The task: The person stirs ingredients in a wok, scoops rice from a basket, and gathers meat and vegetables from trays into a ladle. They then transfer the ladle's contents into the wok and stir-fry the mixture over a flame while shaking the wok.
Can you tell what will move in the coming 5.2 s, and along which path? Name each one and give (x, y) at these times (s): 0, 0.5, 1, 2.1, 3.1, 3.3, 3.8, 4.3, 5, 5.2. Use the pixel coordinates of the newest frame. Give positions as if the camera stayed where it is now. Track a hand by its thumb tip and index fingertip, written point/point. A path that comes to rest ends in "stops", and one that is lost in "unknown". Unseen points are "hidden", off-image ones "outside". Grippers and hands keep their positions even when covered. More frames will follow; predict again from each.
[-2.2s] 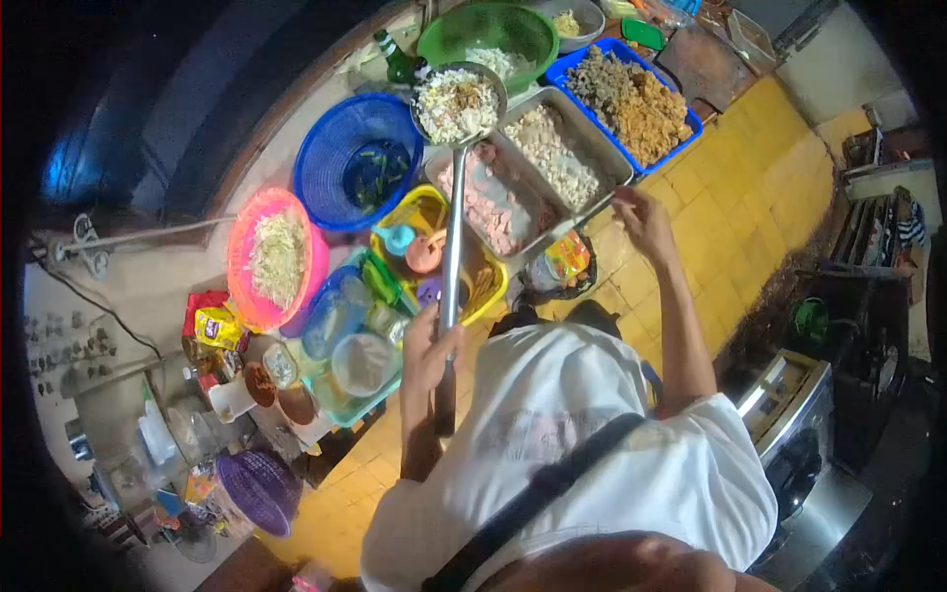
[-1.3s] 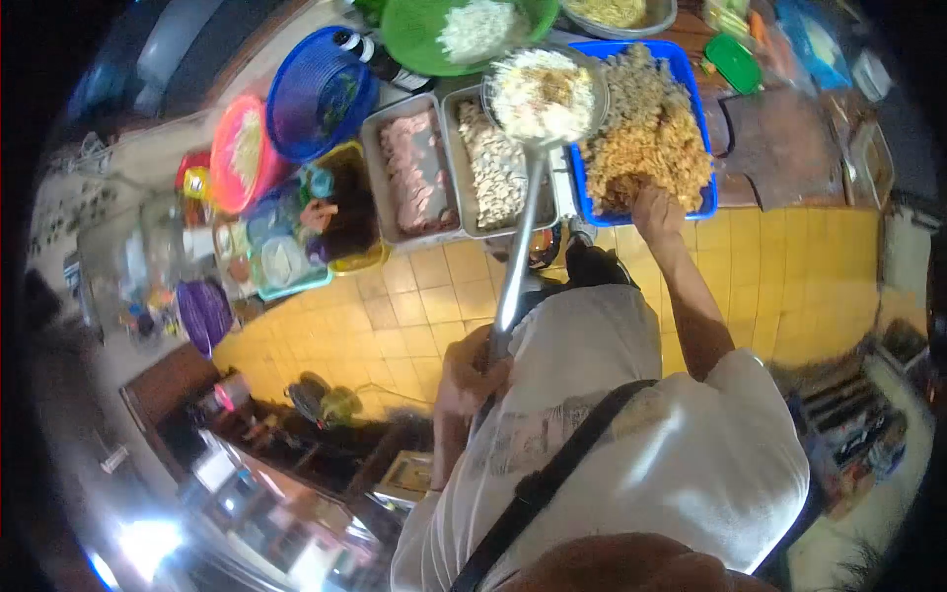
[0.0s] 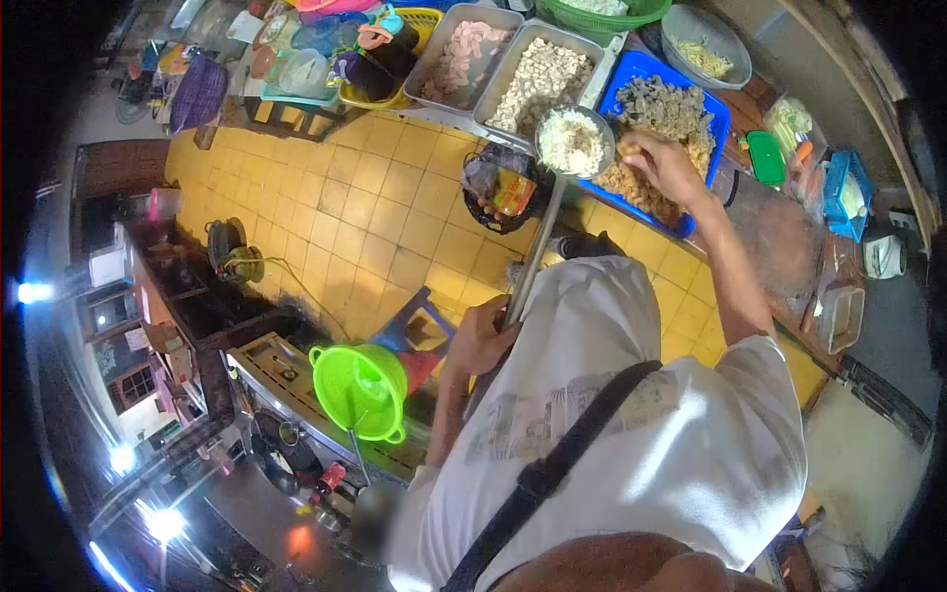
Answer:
long-handled steel ladle: (558, 192) (534, 172) (541, 175) (545, 171) (554, 160) (567, 163) (584, 152) (574, 148) (574, 141) (576, 140)
pinch of golden fried pieces: (627, 149) (557, 115) (568, 124) (571, 119) (581, 112) (597, 120) (608, 106) (585, 94) (584, 86) (585, 85)
left hand: (517, 322)/(510, 302) (503, 311)/(501, 295) (505, 308)/(498, 293) (507, 302)/(501, 284) (519, 293)/(518, 277) (520, 296)/(520, 276) (542, 287)/(542, 274) (565, 287)/(553, 274) (574, 275)/(561, 264) (578, 270)/(565, 261)
right hand: (628, 157)/(627, 141) (607, 179)/(594, 172) (621, 134)/(624, 127) (609, 123)/(606, 114) (627, 175)/(619, 164) (637, 145)/(633, 131) (672, 98)/(667, 84) (655, 87)/(639, 77) (656, 102)/(647, 92) (661, 101)/(655, 96)

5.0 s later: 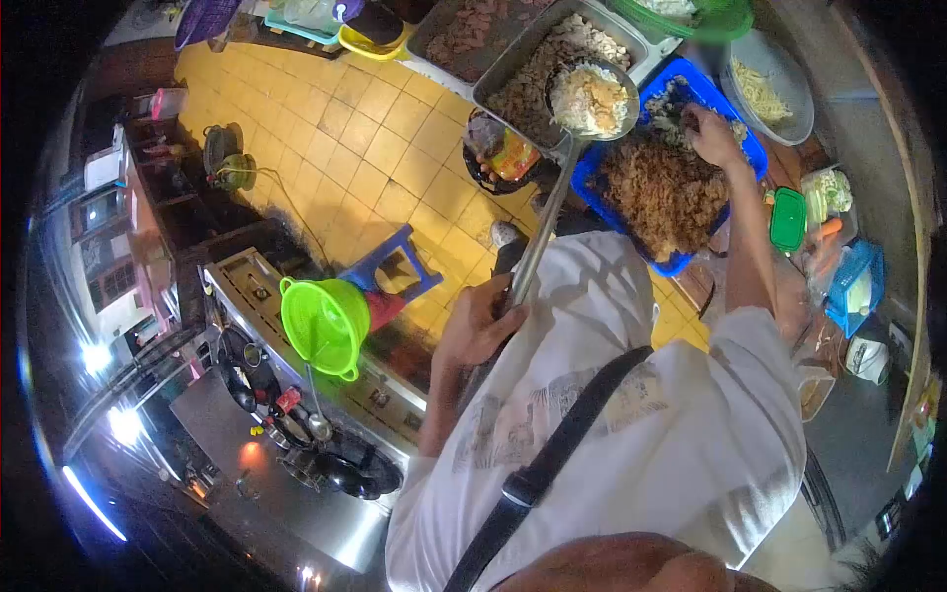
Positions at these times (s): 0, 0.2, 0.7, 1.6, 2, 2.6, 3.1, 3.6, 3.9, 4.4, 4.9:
long-handled steel ladle: (571, 158) (572, 160) (584, 167) (593, 175) (586, 176) (569, 172) (541, 165) (391, 170) (290, 190) (223, 129) (187, 74)
pinch of golden fried pieces: (604, 96) (605, 97) (620, 104) (631, 114) (624, 116) (602, 108) (565, 101) (396, 108) hidden hidden hidden
left hand: (523, 310)/(517, 289) (528, 308)/(520, 290) (534, 311)/(526, 294) (536, 313)/(524, 304) (534, 322)/(525, 309) (522, 324)/(514, 311) (495, 326)/(491, 315) (355, 313)/(365, 300) (278, 303)/(289, 291) (215, 222)/(223, 206) (177, 135)/(184, 126)
right hand: (690, 125)/(684, 110) (696, 127)/(691, 118) (677, 86)/(675, 73) (688, 96)/(691, 89) (679, 95)/(672, 84) (675, 104)/(669, 81) (666, 112)/(664, 92) (520, 73)/(523, 61) (324, 110)/(326, 96) (251, 62)/(253, 53) outside

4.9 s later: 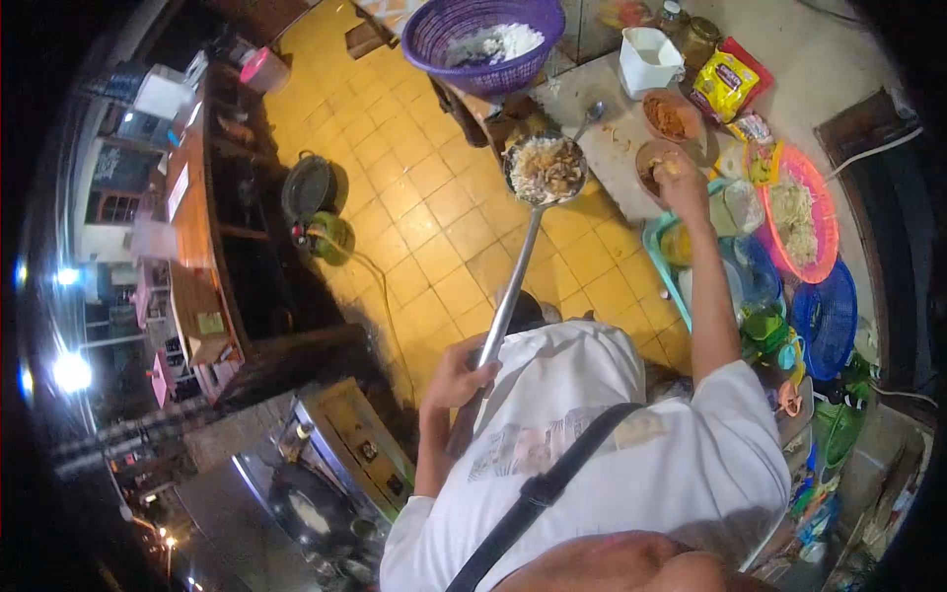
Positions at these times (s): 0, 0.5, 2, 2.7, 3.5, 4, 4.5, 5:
long-handled steel ladle: (533, 226) (557, 117) (617, 104) (560, 132) (282, 466) (298, 520) (295, 540) (291, 542)
metal spoon: hidden (689, 131) (688, 99) (688, 127) hidden hidden hidden hidden
left hand: (497, 364)/(500, 339) (481, 192)/(488, 189) (574, 164)/(571, 167) (507, 250)/(515, 241) (318, 442)/(325, 441) (368, 532)/(375, 521) (341, 516)/(349, 505) (295, 531)/(298, 530)
right hand: (660, 167)/(668, 155) (699, 130)/(702, 135) (712, 107)/(710, 115) (700, 134)/(704, 139) (340, 455)/(338, 455) (312, 492)/(298, 492) (292, 509)/(286, 510) (271, 511)/(269, 510)

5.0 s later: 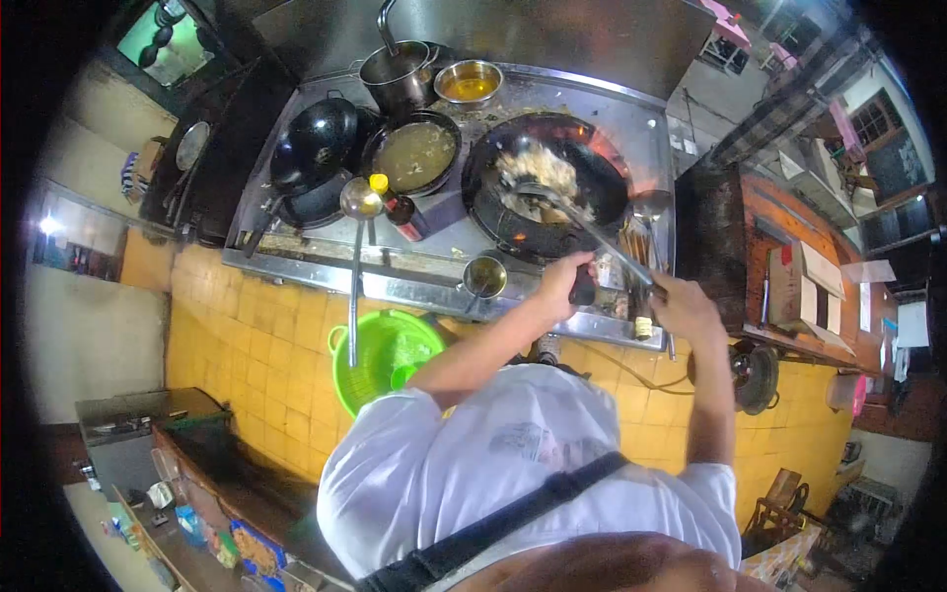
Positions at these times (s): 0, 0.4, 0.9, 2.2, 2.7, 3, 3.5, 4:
long-handled steel ladle: (577, 219) (591, 219) (610, 208) (617, 212) (604, 184) (598, 191) (565, 213) (604, 203)
left hand: (587, 255)/(585, 261) (589, 298)/(585, 306) (567, 288)/(566, 296) (577, 286)/(577, 295) (560, 265)/(557, 265) (562, 262)/(560, 264) (573, 263)/(570, 274) (581, 296)/(577, 304)
right hand: (649, 293)/(648, 272) (657, 307)/(658, 287) (647, 274)/(646, 264) (673, 296)/(669, 266) (639, 239)/(641, 237) (640, 234)/(643, 230) (669, 297)/(661, 270) (678, 294)/(670, 261)

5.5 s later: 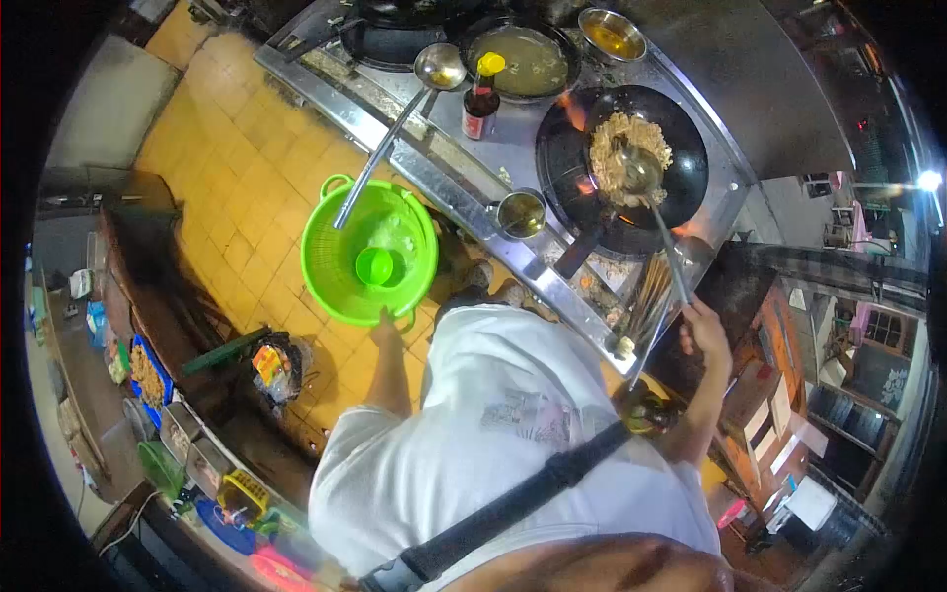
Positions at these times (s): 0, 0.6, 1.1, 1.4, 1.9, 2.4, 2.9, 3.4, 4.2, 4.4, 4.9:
long-handled steel ladle: (657, 216) (700, 211) (693, 200) (678, 207) (658, 212) (647, 203) (647, 203) (647, 203) (647, 203) (645, 202) (642, 197)
large lime-green colander basket: (370, 252) (368, 252) (369, 251) (369, 253) (367, 249) (321, 349) (328, 304) (664, 99) (742, 114) (690, 133) (264, 219)
small green plastic bowl: (376, 266) (376, 266) (376, 266) (376, 266) (374, 265) (323, 368) (321, 305) (671, 272) (706, 323) (701, 241) (286, 224)
left hand: (382, 304)/(381, 316) (375, 303)/(378, 306) (379, 305)/(365, 317) (378, 303)/(377, 305) (379, 300)/(382, 299) (370, 394)/(369, 393) (387, 402)/(374, 396) (548, 157)/(534, 137) (646, 115)/(649, 67) (569, 154)/(566, 134) (289, 334)/(287, 323)
right hand: (683, 296)/(684, 284) (686, 292)/(704, 268) (672, 286)/(688, 264) (718, 336)/(728, 303) (672, 314)/(679, 296) (463, 286)/(451, 262) (338, 297)/(342, 263) (680, 299)/(713, 275) (700, 336)/(725, 330) (706, 278)/(733, 255) (633, 288)/(637, 274)

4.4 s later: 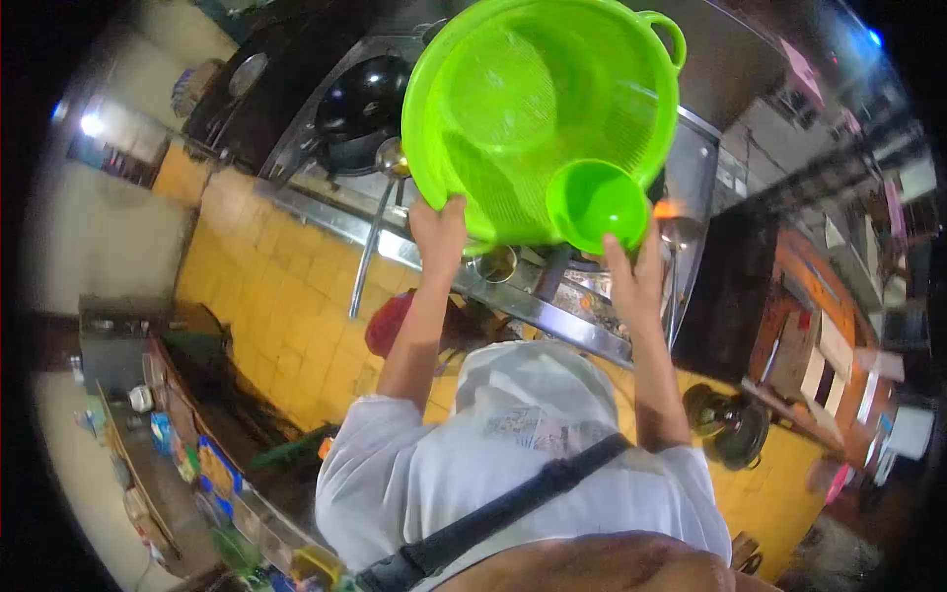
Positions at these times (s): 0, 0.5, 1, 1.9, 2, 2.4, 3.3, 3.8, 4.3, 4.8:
long-handled steel ladle: (604, 204) (601, 201) (623, 176) (596, 194) (612, 190) (611, 192) (628, 182) (619, 229) (594, 227) (614, 233)
black wok with food: (595, 170) (595, 170) (595, 170) (595, 170) (595, 170) (595, 170) (595, 170) (593, 169) (588, 192) (585, 192)
large lime-green colander basket: (539, 121) (269, 314) (331, 396) (384, 341) (383, 342) (383, 342) (383, 334) stops
small green plastic bowl: (598, 207) (286, 308) (349, 399) (395, 346) stops
left hand: (458, 193)/(452, 178) (307, 395)/(306, 388) (372, 424)/(376, 416) (407, 380)/(417, 379) (403, 380)/(415, 379) (402, 381)/(417, 381) (505, 299)/(500, 298) (566, 276)/(557, 275) (586, 266)/(581, 274) (582, 296)/(581, 307)
right hand: (618, 239)/(644, 204) (617, 289)/(618, 275) (627, 286)/(638, 279) (607, 268)/(608, 282) (614, 268)/(617, 281) (619, 271)/(624, 284) (642, 260)/(654, 253) (668, 309)/(670, 279) (665, 328)/(667, 295) (655, 332)/(663, 304)

